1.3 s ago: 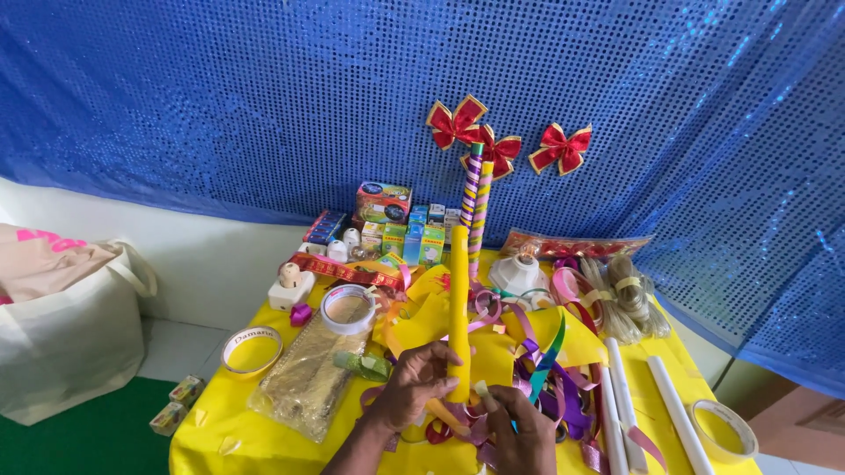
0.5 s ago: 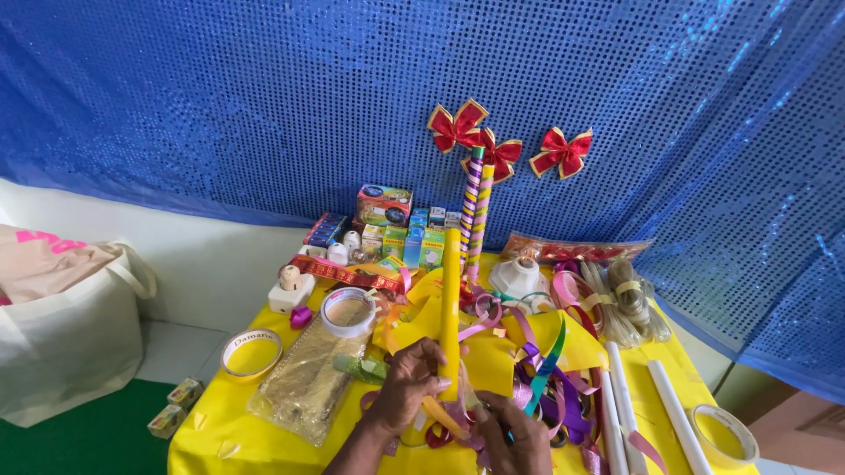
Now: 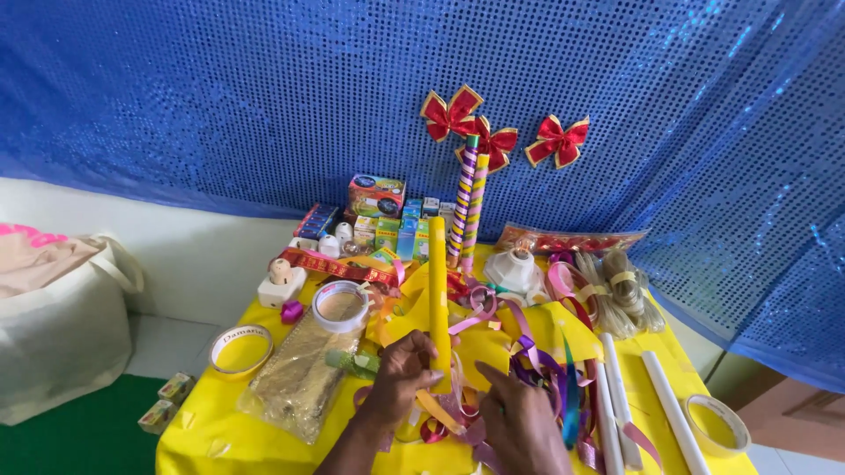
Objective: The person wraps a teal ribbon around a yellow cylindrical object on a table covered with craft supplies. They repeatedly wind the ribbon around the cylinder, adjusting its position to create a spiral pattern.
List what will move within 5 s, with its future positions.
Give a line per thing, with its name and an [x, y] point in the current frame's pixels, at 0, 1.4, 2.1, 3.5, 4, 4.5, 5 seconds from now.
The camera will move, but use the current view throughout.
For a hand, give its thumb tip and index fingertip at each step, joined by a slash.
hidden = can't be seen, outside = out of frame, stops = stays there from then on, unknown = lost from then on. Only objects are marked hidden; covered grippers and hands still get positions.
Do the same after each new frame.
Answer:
yellow paper tube: [438, 306] [449, 268] [454, 283] [468, 293] [470, 296] [471, 299] [464, 294]
teal satin ribbon: [570, 396] [582, 395] [569, 398] [569, 409] [569, 407] [569, 402] [588, 395]
left hand: [440, 373]/[428, 359] [449, 338]/[452, 322] [457, 347]/[463, 336] [460, 363]/[471, 342] [461, 364]/[472, 340] [460, 367]/[474, 338] [458, 362]/[472, 331]
right hand: [492, 394]/[477, 361] [489, 377]/[483, 387] [469, 373]/[468, 366] [464, 375]/[463, 367] [463, 374]/[463, 368] [465, 373]/[465, 363] [470, 371]/[478, 367]

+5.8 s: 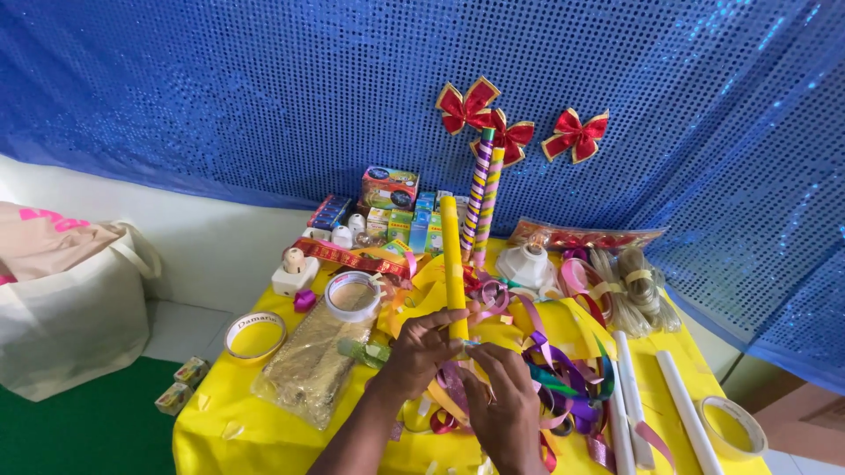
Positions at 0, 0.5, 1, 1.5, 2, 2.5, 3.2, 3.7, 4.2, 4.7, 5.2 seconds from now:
yellow paper tube: [454, 273] [452, 278] [448, 283] [423, 292] [405, 311] [400, 321] [419, 327] [415, 328] [403, 326] [407, 330] [408, 331]
teal satin ribbon: [554, 383] [548, 380] [549, 375] [551, 375] [554, 373] [544, 347] [546, 325] [543, 323] [534, 329] [542, 322] [544, 322]
left hand: [463, 344]/[470, 312] [463, 347]/[466, 315] [462, 335]/[455, 322] [462, 339]/[464, 306] [458, 334]/[457, 316] [455, 338]/[450, 316] [463, 359]/[460, 339] [461, 358]/[458, 337] [456, 342]/[451, 327] [466, 351]/[460, 332] [468, 354]/[463, 332]
right hand: [460, 371]/[469, 350] [453, 365]/[472, 343] [457, 361]/[474, 343] [463, 357]/[479, 339] [470, 350]/[486, 323] [469, 359]/[488, 329] [497, 346]/[491, 329] [493, 368]/[474, 338] [461, 367]/[470, 362] [483, 353]/[485, 335] [484, 346]/[486, 332]

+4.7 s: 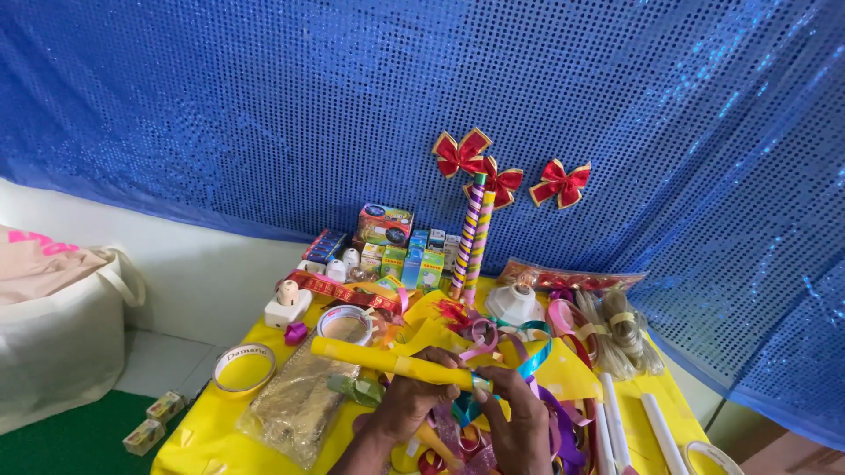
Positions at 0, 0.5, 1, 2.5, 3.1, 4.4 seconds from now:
yellow paper tube: [401, 365] [403, 367] [448, 342] [470, 371] [468, 383] [455, 395]
teal satin ribbon: [533, 362] [535, 361] [512, 388] [534, 343] [521, 337] [505, 348]
left hand: [460, 388]/[454, 369] [461, 392]/[457, 369] [490, 427]/[484, 419] [488, 320]/[477, 302] [460, 327]/[466, 338] [437, 343]/[454, 335]
right hand: [476, 390]/[478, 373] [477, 384]/[479, 369] [527, 356]/[525, 342] [457, 401]/[481, 360] [463, 407]/[473, 369] [457, 414]/[446, 385]

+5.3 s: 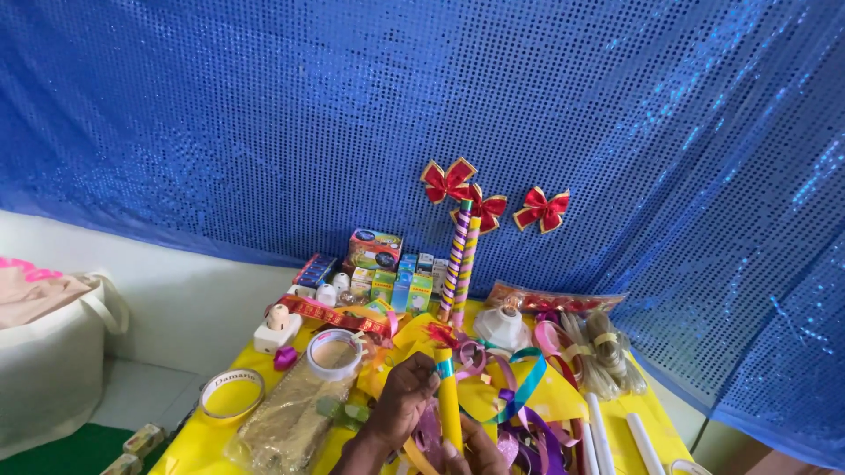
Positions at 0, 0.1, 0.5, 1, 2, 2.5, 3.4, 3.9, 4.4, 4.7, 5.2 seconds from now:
yellow paper tube: [450, 417] [451, 418] [455, 427] [453, 427] [457, 435] [455, 433] [450, 428] [447, 423] [450, 415] [440, 417] [445, 406]
left hand: [439, 377]/[434, 369] [439, 379]/[435, 370] [443, 381]/[439, 376] [446, 386]/[440, 384] [449, 395]/[446, 393] [449, 390]/[445, 393] [445, 386]/[439, 389] [442, 380]/[434, 382] [442, 376]/[436, 376] [425, 371]/[420, 374] [429, 372]/[423, 375]
right hand: [440, 439]/[446, 414] [445, 439]/[446, 415] [462, 442]/[448, 421] [458, 446]/[449, 427] [458, 446]/[451, 423] [458, 440]/[453, 412] [448, 444]/[464, 397] [440, 433]/[451, 391] [435, 420]/[445, 391] [432, 418]/[426, 387] [431, 420]/[434, 397]

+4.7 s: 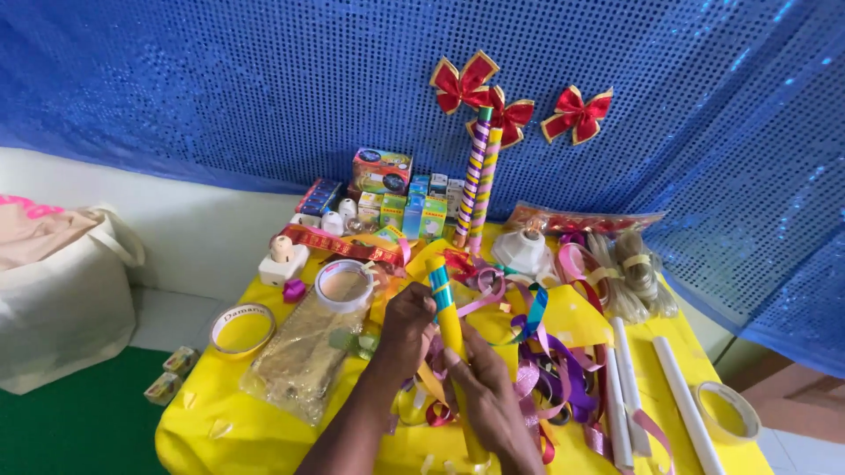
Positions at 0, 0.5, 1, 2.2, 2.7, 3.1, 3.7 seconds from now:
yellow paper tube: [456, 354] [461, 341] [460, 347] [470, 331] [459, 319] [456, 333] [449, 333]
teal satin ribbon: [535, 314] [536, 312] [539, 308] [527, 296] [527, 298] [447, 323] [443, 325]
left hand: [439, 306]/[433, 309] [444, 307]/[437, 309] [448, 311]/[440, 313] [456, 314]/[446, 316] [449, 306]/[447, 302] [444, 299]/[454, 299] [432, 307]/[449, 296]
right hand: [447, 357]/[440, 324] [445, 358]/[449, 333] [448, 360]/[453, 341] [470, 339]/[460, 325] [463, 334]/[467, 295] [460, 344]/[462, 304] [459, 348]/[455, 307]

